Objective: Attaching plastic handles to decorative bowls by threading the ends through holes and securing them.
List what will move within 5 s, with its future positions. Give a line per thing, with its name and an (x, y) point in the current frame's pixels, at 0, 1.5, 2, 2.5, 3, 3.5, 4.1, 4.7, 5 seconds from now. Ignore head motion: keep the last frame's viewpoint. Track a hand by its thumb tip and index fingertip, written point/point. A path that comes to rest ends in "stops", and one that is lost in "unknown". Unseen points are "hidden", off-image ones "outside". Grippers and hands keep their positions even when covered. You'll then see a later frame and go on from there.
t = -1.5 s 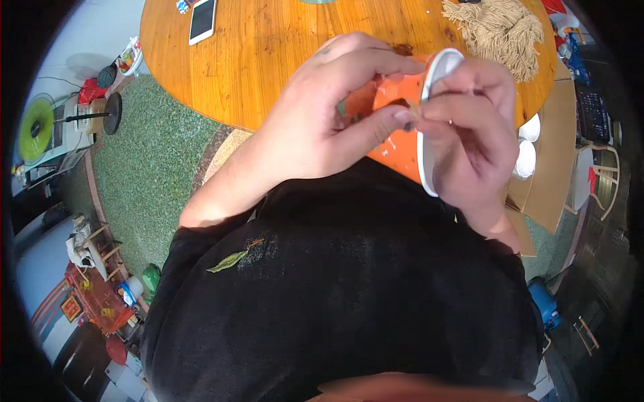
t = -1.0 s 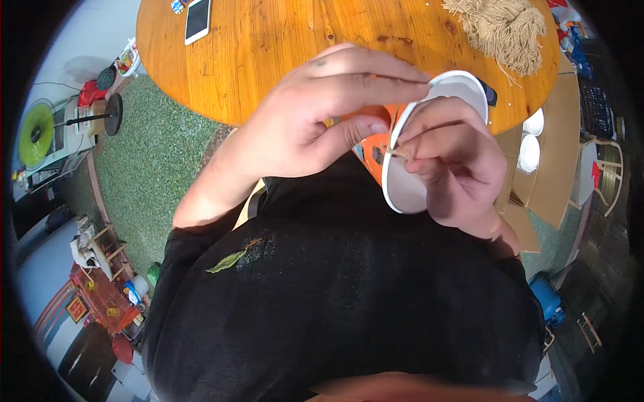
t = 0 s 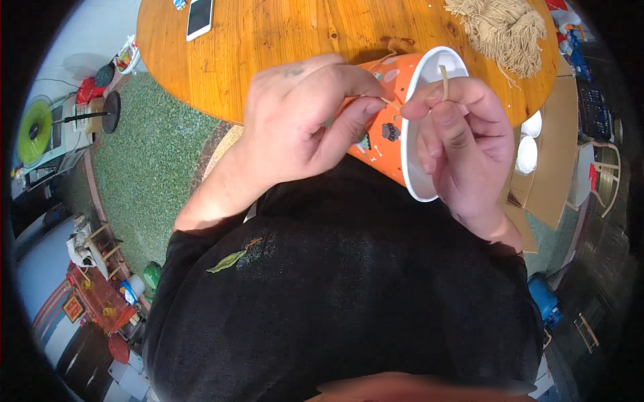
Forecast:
orange paper bowl with white interior: (401, 126) (421, 129) (430, 116) (429, 109) (429, 83) (416, 103) (411, 107) (372, 80) (341, 80)
beige string handle: (428, 95) (422, 82) (421, 89) (442, 97) (413, 109) (417, 91) (428, 79) (383, 36) (356, 44)
left hand: (371, 98)/(369, 90) (389, 108)/(392, 61) (379, 103)/(382, 68) (388, 101)/(394, 77) (391, 108)/(406, 94) (364, 93)/(360, 93) (368, 114)/(367, 86) (305, 60)/(300, 64) (278, 38)/(278, 38)
right hand: (448, 106)/(432, 99) (417, 87)/(392, 86) (401, 106)/(392, 99) (427, 103)/(422, 94) (421, 125)/(416, 118) (436, 101)/(448, 94) (385, 108)/(387, 103) (482, 32)/outside (443, 44)/(424, 7)

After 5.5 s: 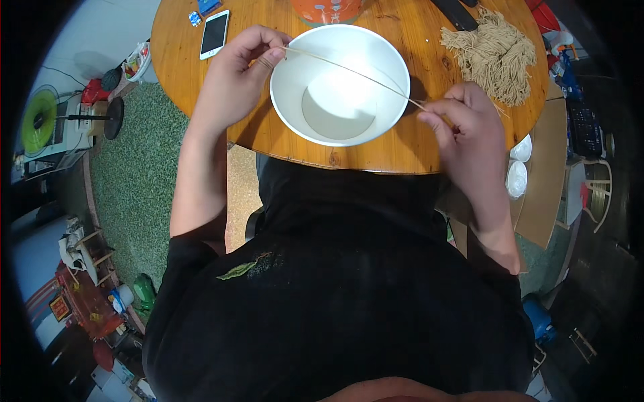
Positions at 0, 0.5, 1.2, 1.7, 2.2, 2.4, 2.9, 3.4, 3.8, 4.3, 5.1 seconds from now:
orange paper bowl with white interior: (339, 85) (355, 83) (345, 78) (338, 71) (336, 71) (333, 69) (332, 67) (339, 63) (356, 69) stops
beige string handle: (354, 72) (368, 93) (424, 75) (406, 73) (403, 79) (400, 80) (399, 80) (409, 84) (415, 89) (414, 100) (410, 104)
left hand: (282, 48)/(284, 51) (377, 172)/(378, 121) (333, 98)/(337, 86) (322, 105)/(336, 92) (352, 113)/(344, 110) (353, 114)/(344, 108) (354, 111)/(344, 103) (361, 118)/(351, 93) (400, 164)/(386, 156) (387, 129)/(388, 127) (373, 146)/(368, 131)
right hand: (432, 114)/(437, 105) (404, 148)/(396, 146) (432, 109)/(412, 81) (396, 104)/(384, 83) (399, 99)/(390, 82) (395, 99)/(385, 84) (393, 94)/(383, 82) (402, 98)/(394, 85) (404, 101)/(400, 86) (399, 108)/(391, 97) (384, 152)/(388, 136)

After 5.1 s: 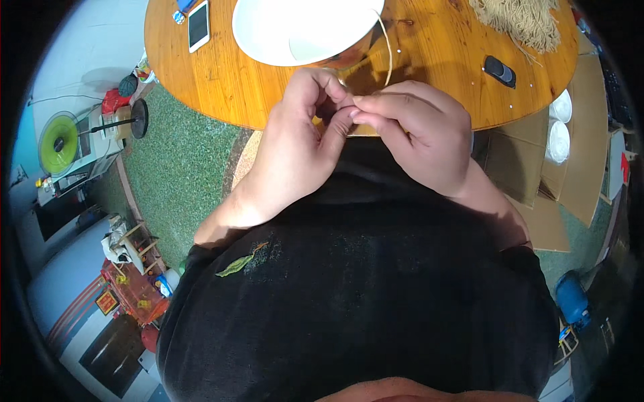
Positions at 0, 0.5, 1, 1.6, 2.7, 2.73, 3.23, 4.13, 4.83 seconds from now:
orange paper bowl with white interior: (308, 25) (308, 25) (331, 19) (314, 29) (319, 26) (318, 27) (333, 34) (341, 43) (337, 33)
beige string handle: (389, 52) (390, 45) (399, 36) (393, 25) (397, 30) (395, 30) (404, 40) stops
left hand: (354, 111)/(341, 95) (356, 111)/(342, 99) (341, 61)/(349, 15) (338, 63)/(341, 34) (360, 78)/(360, 42) (357, 77)/(360, 41) (379, 95)/(396, 68) (367, 69)/(383, 42) (358, 63)/(373, 48)
right hand: (365, 117)/(363, 97) (368, 103)/(373, 101) (368, 73)/(372, 71) (373, 56)/(375, 55) (377, 60)/(379, 59) (377, 64)/(380, 62) (397, 90)/(399, 83) (393, 78)/(398, 77) (382, 79)/(387, 74)

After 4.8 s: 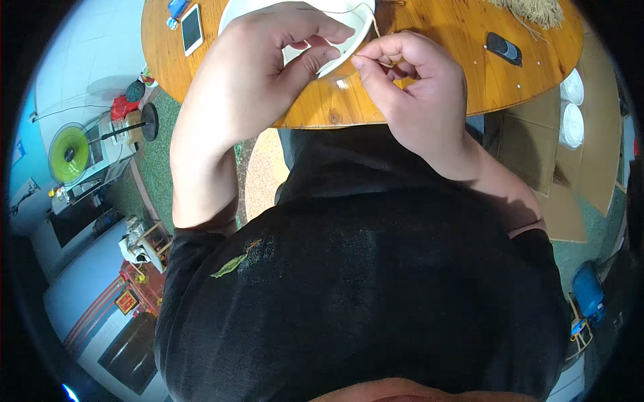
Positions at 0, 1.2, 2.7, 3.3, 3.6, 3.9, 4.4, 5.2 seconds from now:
orange paper bowl with white interior: (304, 22) (304, 23) (319, 22) (308, 19) (315, 19) (324, 31) (323, 25) (304, 45)
beige string handle: (374, 22) (384, 42) (377, 59) (371, 56) (372, 57) (368, 78) (358, 43) (373, 50)
left hand: (327, 50)/(343, 33) (349, 50)/(351, 47) (355, 67)/(355, 57) (355, 58)/(363, 52) (349, 45)/(348, 46) (335, 37)/(329, 37) (325, 44)/(336, 28) (385, 38)/(384, 33)
right hand: (358, 64)/(363, 59) (384, 59)/(398, 33) (390, 68)/(397, 38) (374, 70)/(382, 60) (381, 73)/(388, 65) (385, 95)/(390, 92) (392, 51)/(388, 35) (390, 56)/(379, 51)

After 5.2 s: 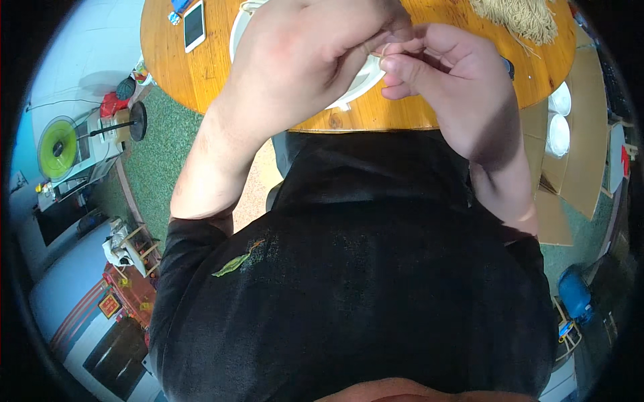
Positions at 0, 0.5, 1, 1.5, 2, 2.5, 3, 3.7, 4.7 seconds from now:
orange paper bowl with white interior: (314, 42) (320, 49) (322, 51) (320, 55) (323, 54) (316, 57) (316, 57) (315, 40) (399, 35)
beige string handle: (382, 52) (412, 31) (406, 37) (410, 44) (403, 61) (399, 54) (392, 53) (392, 60) (401, 174)
left hand: (397, 41)/(399, 36) (395, 62)/(395, 46) (384, 59)/(388, 52) (414, 68)/(408, 42) (407, 65)/(398, 41) (386, 61)/(387, 39) (387, 64)/(389, 41) (361, 75)/(372, 64) (351, 154)/(317, 122)
right hand: (396, 60)/(384, 55) (428, 49)/(403, 40) (426, 56)/(402, 50) (423, 62)/(406, 57) (419, 71)/(418, 60) (395, 56)/(405, 51) (398, 56)/(405, 48) (412, 56)/(410, 47) (526, 68)/(446, 6)

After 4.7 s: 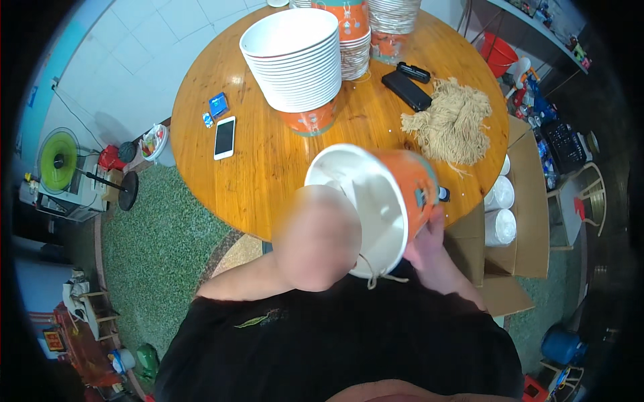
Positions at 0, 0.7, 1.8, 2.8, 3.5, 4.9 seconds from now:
orange paper bowl with white interior: (374, 206) outside outside hidden hidden hidden
orange paper bowl with white interior: (290, 36) (290, 36) (277, 33) (311, 16) (330, 161) (299, 152)
left hand: (356, 260)/(341, 247) (310, 208)/(300, 189) (307, 206)/(298, 195) (318, 141)/(243, 115) (277, 150)/(252, 126) (287, 196)/(297, 183)
right hand: (443, 205)/(403, 170) outside (293, 47)/(299, 44) outside (347, 209)/(347, 201) (450, 175)/(447, 178)

